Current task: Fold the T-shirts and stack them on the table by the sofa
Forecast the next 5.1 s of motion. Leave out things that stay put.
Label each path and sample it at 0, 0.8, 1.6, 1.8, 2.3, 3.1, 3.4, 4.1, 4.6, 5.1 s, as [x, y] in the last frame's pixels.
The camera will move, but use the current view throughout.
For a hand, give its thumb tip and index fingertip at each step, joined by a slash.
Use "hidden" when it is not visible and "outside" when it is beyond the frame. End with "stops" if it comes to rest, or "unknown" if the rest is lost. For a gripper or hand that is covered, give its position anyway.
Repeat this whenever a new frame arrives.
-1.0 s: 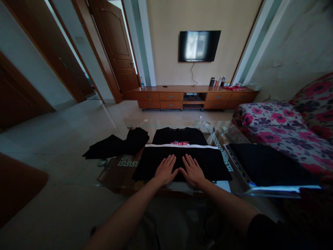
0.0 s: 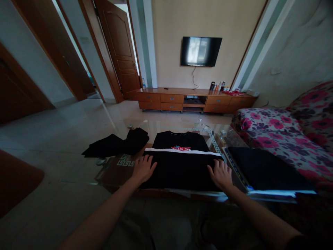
black T-shirt with white hem and red print: [182, 160] [180, 159] [182, 164] [183, 163] [180, 165] [181, 160] [183, 164] [182, 175] stops
left hand: [155, 163]/[153, 157] [157, 157]/[155, 149] [156, 153]/[145, 149] [159, 146]/[154, 142] [159, 137]/[157, 132] [160, 132]/[158, 126] [151, 141]/[151, 139] [144, 176]/[146, 174] [160, 164]/[162, 163] [161, 162]/[161, 153]
right hand: [210, 166]/[215, 160] [204, 159]/[206, 152] [213, 156]/[223, 155] [208, 149]/[215, 147] [201, 140]/[205, 137] [204, 134]/[203, 131] [217, 143]/[215, 142] [224, 180]/[220, 179] [212, 165]/[208, 164] [208, 166]/[208, 157]

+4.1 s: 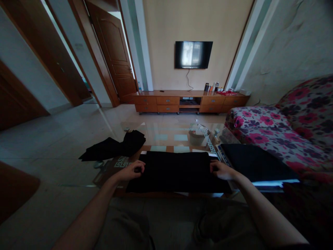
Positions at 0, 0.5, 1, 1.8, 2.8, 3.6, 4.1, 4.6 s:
left hand: [140, 175]/[142, 173] [156, 163]/[158, 162] [156, 161]/[157, 153] [174, 163]/[175, 153] [161, 158]/[155, 150] [171, 170]/[170, 158] [162, 161]/[160, 153] [155, 158]/[153, 151]
right hand: [216, 174]/[212, 174] [205, 162]/[201, 160] [202, 163]/[201, 154] [173, 160]/[175, 152] [202, 158]/[206, 151] [184, 176]/[185, 161] [193, 164]/[194, 155] [200, 160]/[201, 152]

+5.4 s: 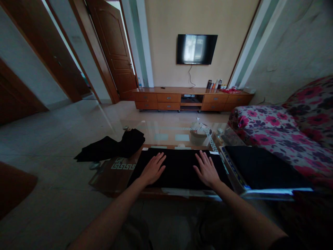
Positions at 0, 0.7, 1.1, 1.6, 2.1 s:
black T-shirt with white hem and red print: [180, 169] [179, 169] [179, 169] [190, 169] [193, 169]
left hand: [164, 166]/[166, 156] [148, 162]/[138, 159] [147, 164]/[144, 162] [164, 160]/[162, 153] [175, 168]/[174, 165]
right hand: [196, 166]/[197, 155] [192, 171]/[194, 161] [191, 169]/[192, 160] [168, 154]/[166, 157] [165, 152]/[167, 160]

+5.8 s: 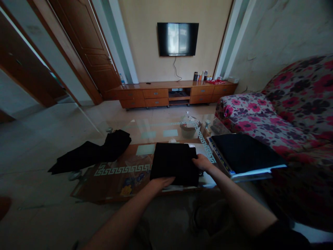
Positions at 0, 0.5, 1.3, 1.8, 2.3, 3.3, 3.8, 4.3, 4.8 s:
black T-shirt with white hem and red print: [175, 163] [175, 164] [176, 163] [175, 164] [174, 164] [175, 167] [173, 169] [169, 171] [165, 177]
right hand: [192, 161]/[194, 161] [192, 163]/[195, 161] [191, 164]/[191, 162] [191, 162]/[192, 160] [191, 161]/[193, 159] [187, 158]/[186, 157] [188, 158]/[186, 159] [187, 162]/[185, 155] [185, 170]/[184, 157]

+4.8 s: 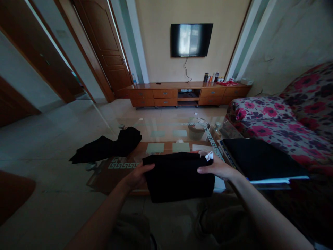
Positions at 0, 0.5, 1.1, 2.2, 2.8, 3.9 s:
black T-shirt with white hem and red print: [178, 176] [175, 176] [177, 178] [172, 179] [182, 164] [167, 164]
left hand: [156, 165]/[159, 162] [154, 158]/[158, 157] [156, 159]/[157, 157] [152, 155]/[155, 158] [145, 150]/[148, 152] [177, 172]/[181, 169]
right hand: [199, 171]/[197, 158] [198, 168]/[194, 155] [196, 167]/[196, 161] [192, 176]/[187, 165] [196, 150]/[193, 149] [188, 153]/[181, 162]

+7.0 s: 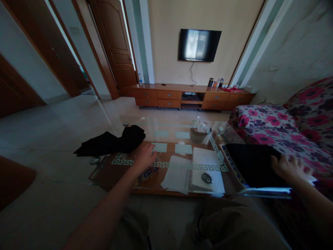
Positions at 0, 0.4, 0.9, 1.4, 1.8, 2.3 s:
black T-shirt with small white logo: [112, 143] [114, 143] [114, 144] [172, 167] [168, 172] [170, 159]
left hand: [156, 152]/[157, 148] [135, 150]/[130, 145] [134, 146]/[134, 145] [175, 159]/[179, 159] [178, 162]/[176, 164] [165, 146]/[166, 148]

